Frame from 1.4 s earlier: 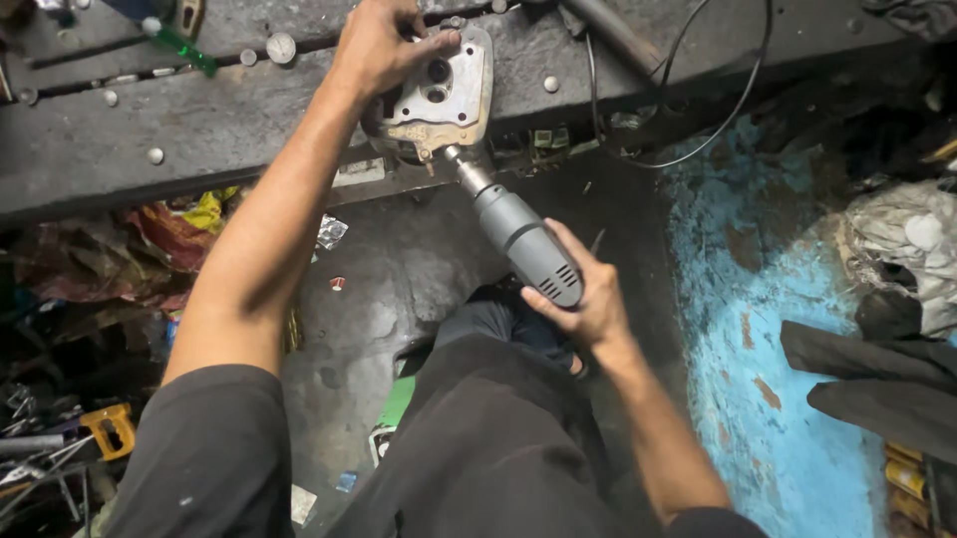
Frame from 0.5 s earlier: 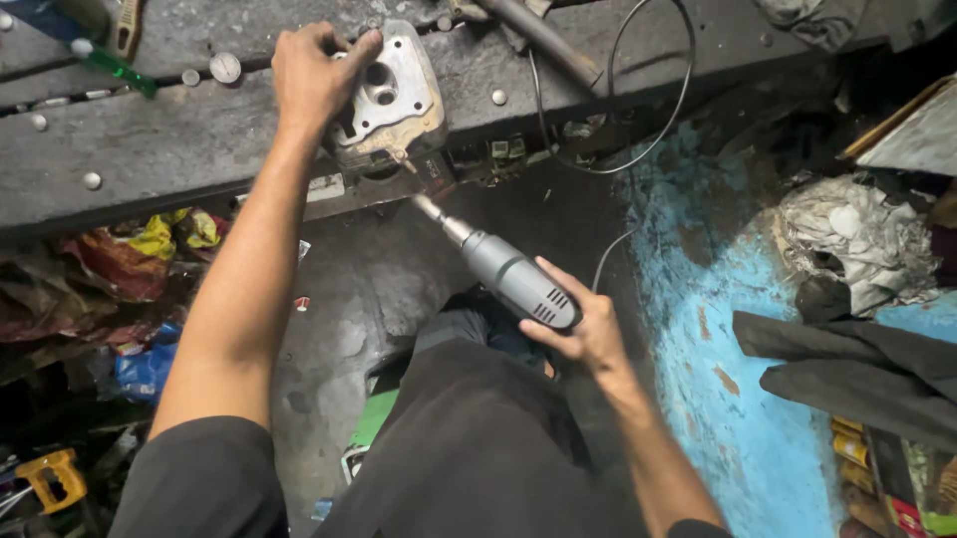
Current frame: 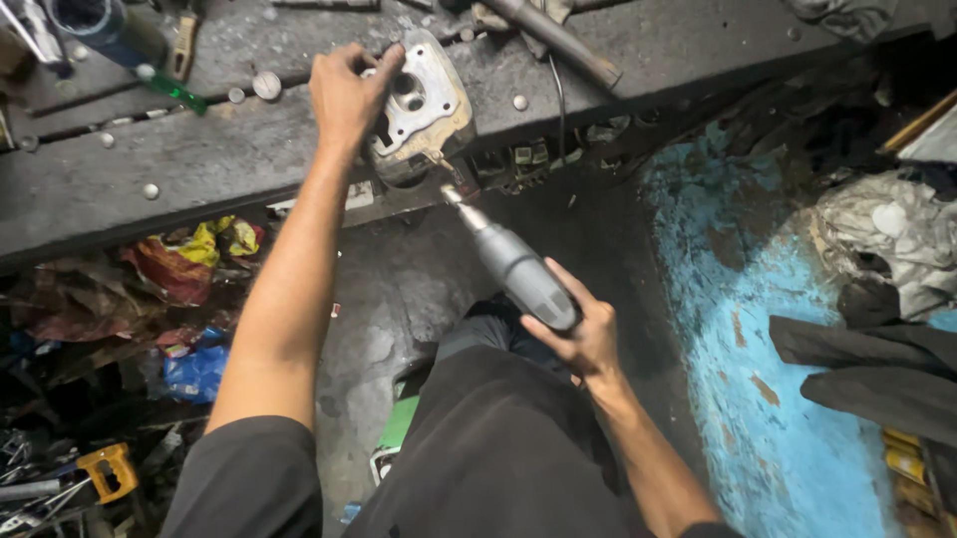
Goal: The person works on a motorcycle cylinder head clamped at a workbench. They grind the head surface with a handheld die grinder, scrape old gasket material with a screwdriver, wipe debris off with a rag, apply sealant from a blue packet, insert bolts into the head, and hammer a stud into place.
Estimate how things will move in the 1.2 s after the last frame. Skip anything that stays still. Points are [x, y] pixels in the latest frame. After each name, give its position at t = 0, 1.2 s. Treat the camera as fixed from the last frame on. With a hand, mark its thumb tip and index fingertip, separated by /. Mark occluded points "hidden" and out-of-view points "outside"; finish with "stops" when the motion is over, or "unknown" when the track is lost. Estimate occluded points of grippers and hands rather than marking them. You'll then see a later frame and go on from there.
grey electric drill with grinding bit: [520, 273] [470, 228]
left hand: [406, 48]/[374, 65] [402, 27]/[369, 48]
right hand: [523, 321]/[550, 261] [473, 306]/[498, 189]

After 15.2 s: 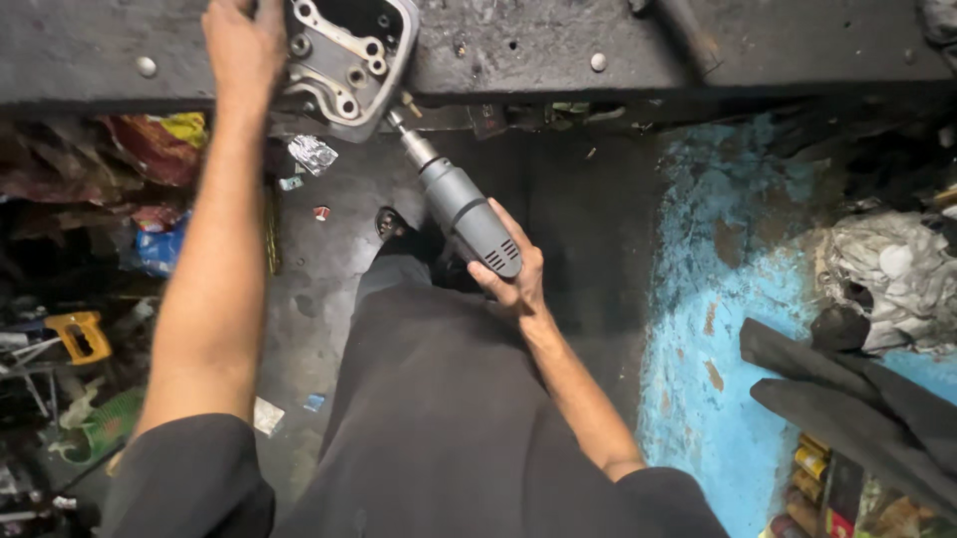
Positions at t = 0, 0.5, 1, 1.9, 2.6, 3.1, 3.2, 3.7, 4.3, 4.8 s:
metal motorcycle cylinder head: hidden [311, 32] [304, 28] outside [355, 24] [411, 31] [411, 31] [421, 45] stops
grey electric drill with grinding bit: [468, 217] [405, 215] [417, 175] [387, 114] [617, 211] [684, 131] [657, 128] [599, 128] [569, 139] [559, 151]
right hand: [470, 269]/[493, 201] [405, 279]/[446, 197] [419, 257]/[455, 161] [378, 189]/[405, 65] [643, 284]/[658, 190] [722, 190]/[721, 104] [688, 188]/[692, 99] [617, 196]/[623, 78] [580, 216]/[594, 88] [576, 221]/[587, 96]

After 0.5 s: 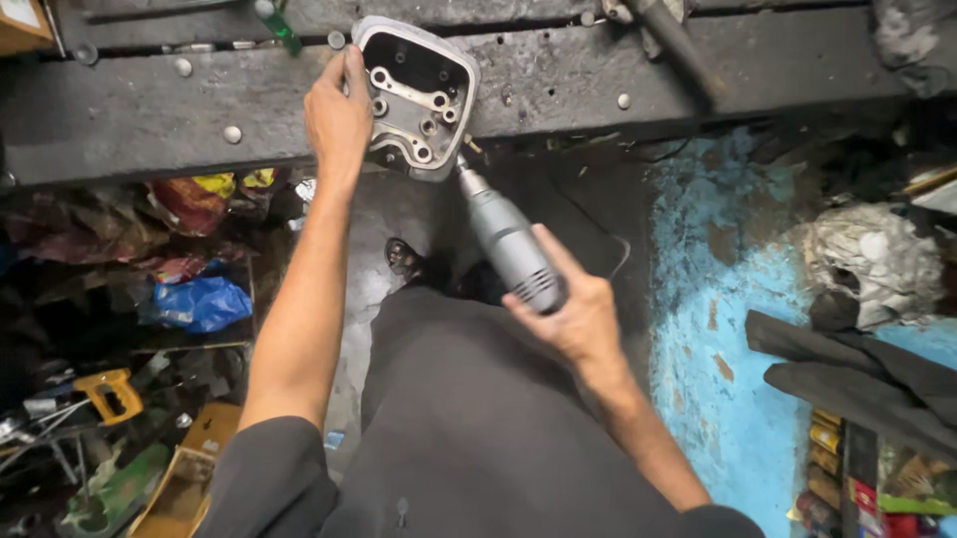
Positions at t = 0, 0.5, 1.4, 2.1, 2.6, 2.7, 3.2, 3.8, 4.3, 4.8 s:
metal motorcycle cylinder head: [411, 99] [401, 95] [380, 58] [441, 88] [492, 92] [492, 92] [494, 101] stops
grey electric drill with grinding bit: [511, 247] [515, 206] [471, 129] [689, 225] [744, 156] [721, 156] [676, 147] [644, 135] [629, 143] [641, 134]
left hand: [354, 51]/[353, 49] [360, 41]/[371, 26] [358, 26]/[369, 17] [401, 46]/[375, 34] [559, 170]/[544, 171] [536, 155]/[531, 165] [469, 45]/[462, 20] [463, 49]/[458, 28] stops
right hand: [515, 301]/[546, 228] [545, 281]/[565, 199] [523, 228]/[526, 127] [720, 285]/[717, 207] [775, 204]/[761, 136] [745, 204]/[737, 134] [695, 216]/[693, 123] [681, 235]/[678, 134] [679, 240]/[673, 141] [684, 238]/[686, 140]

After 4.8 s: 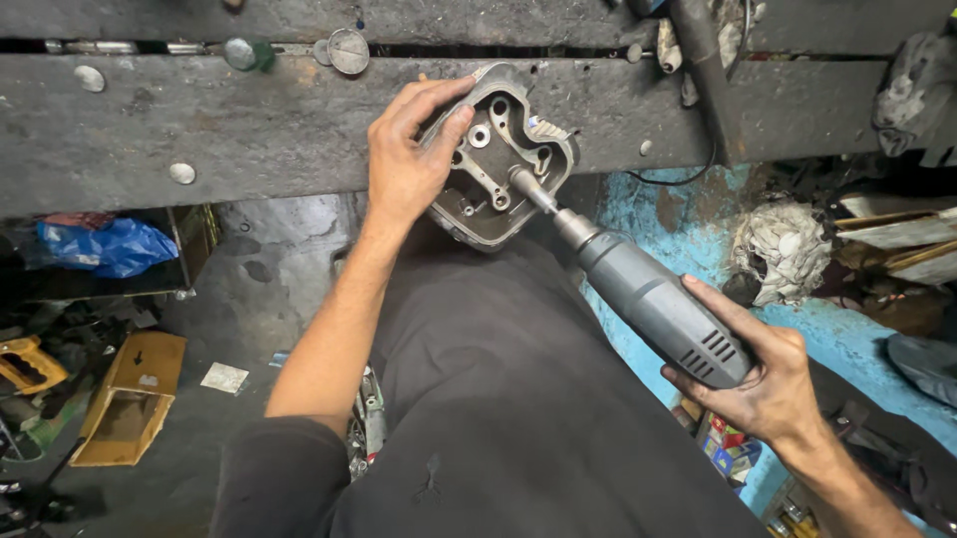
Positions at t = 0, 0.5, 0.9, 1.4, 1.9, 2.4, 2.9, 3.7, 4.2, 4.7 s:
metal motorcycle cylinder head: [493, 157] [494, 156] [495, 160] [483, 153] [477, 123] [482, 104] [479, 114] [484, 132] [513, 180] [509, 187]
grey electric drill with grinding bit: [661, 306] [665, 301] [657, 305] [759, 300] [774, 284] [775, 166] [805, 55] [803, 87] stops
left hand: [467, 109]/[464, 80] [467, 111]/[462, 83] [468, 114]/[463, 86] [481, 263]/[485, 219] [442, 114]/[448, 113] [449, 121]/[419, 70] [408, 152]/[398, 116] [441, 224]/[450, 103] [471, 237]/[473, 214] [467, 243]/[466, 215]
right hand: [667, 374]/[693, 280] [673, 368]/[689, 266] [669, 367]/[684, 263] [755, 366]/[730, 324] [753, 335]/[769, 281] [730, 202]/[813, 171] [743, 119]/[840, 61] [654, 204]/[681, 182] [525, 320]/[531, 300] [526, 318]/[526, 306]

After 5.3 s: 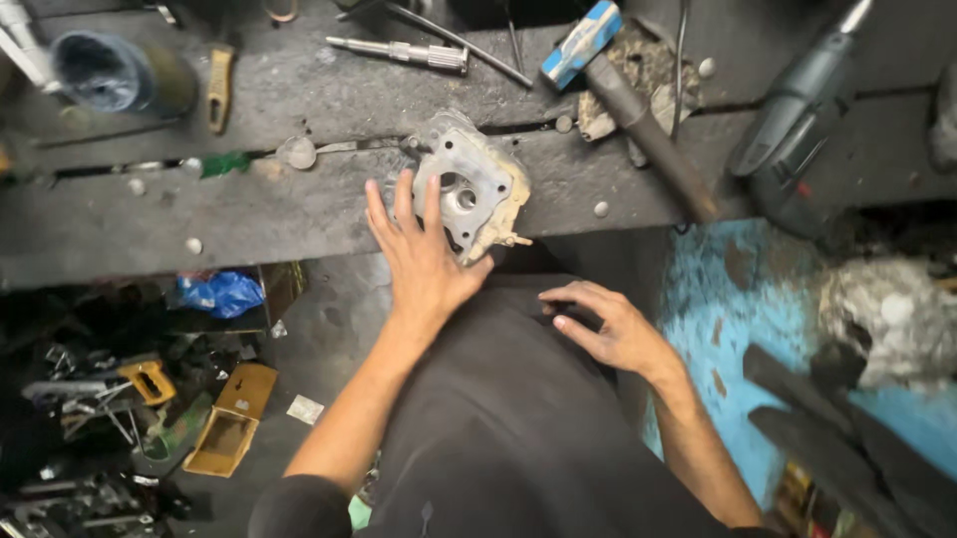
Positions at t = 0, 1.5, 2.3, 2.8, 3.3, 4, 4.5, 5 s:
metal motorcycle cylinder head: [467, 187] [496, 305] [446, 205] [460, 199] [456, 211] [439, 212] [440, 217] [418, 207]
small dirty beige rag: [643, 90] [643, 90] [643, 90] [643, 90] [643, 90] [604, 78] outside [437, 264]
left hand: [487, 263]/[431, 180] [473, 360]/[480, 276] [473, 266]/[451, 179] [511, 236]/[467, 128] [446, 251]/[413, 123] [400, 189]/[382, 157] [430, 183]/[423, 163] [407, 279]/[387, 274]
right hand: [561, 321]/[550, 297] [550, 322]/[543, 246] [516, 233]/[523, 182] [554, 212]/[568, 163] [571, 216]/[577, 178] [626, 50]/[651, 3] [820, 81]/[856, 82] [472, 270]/[490, 260]

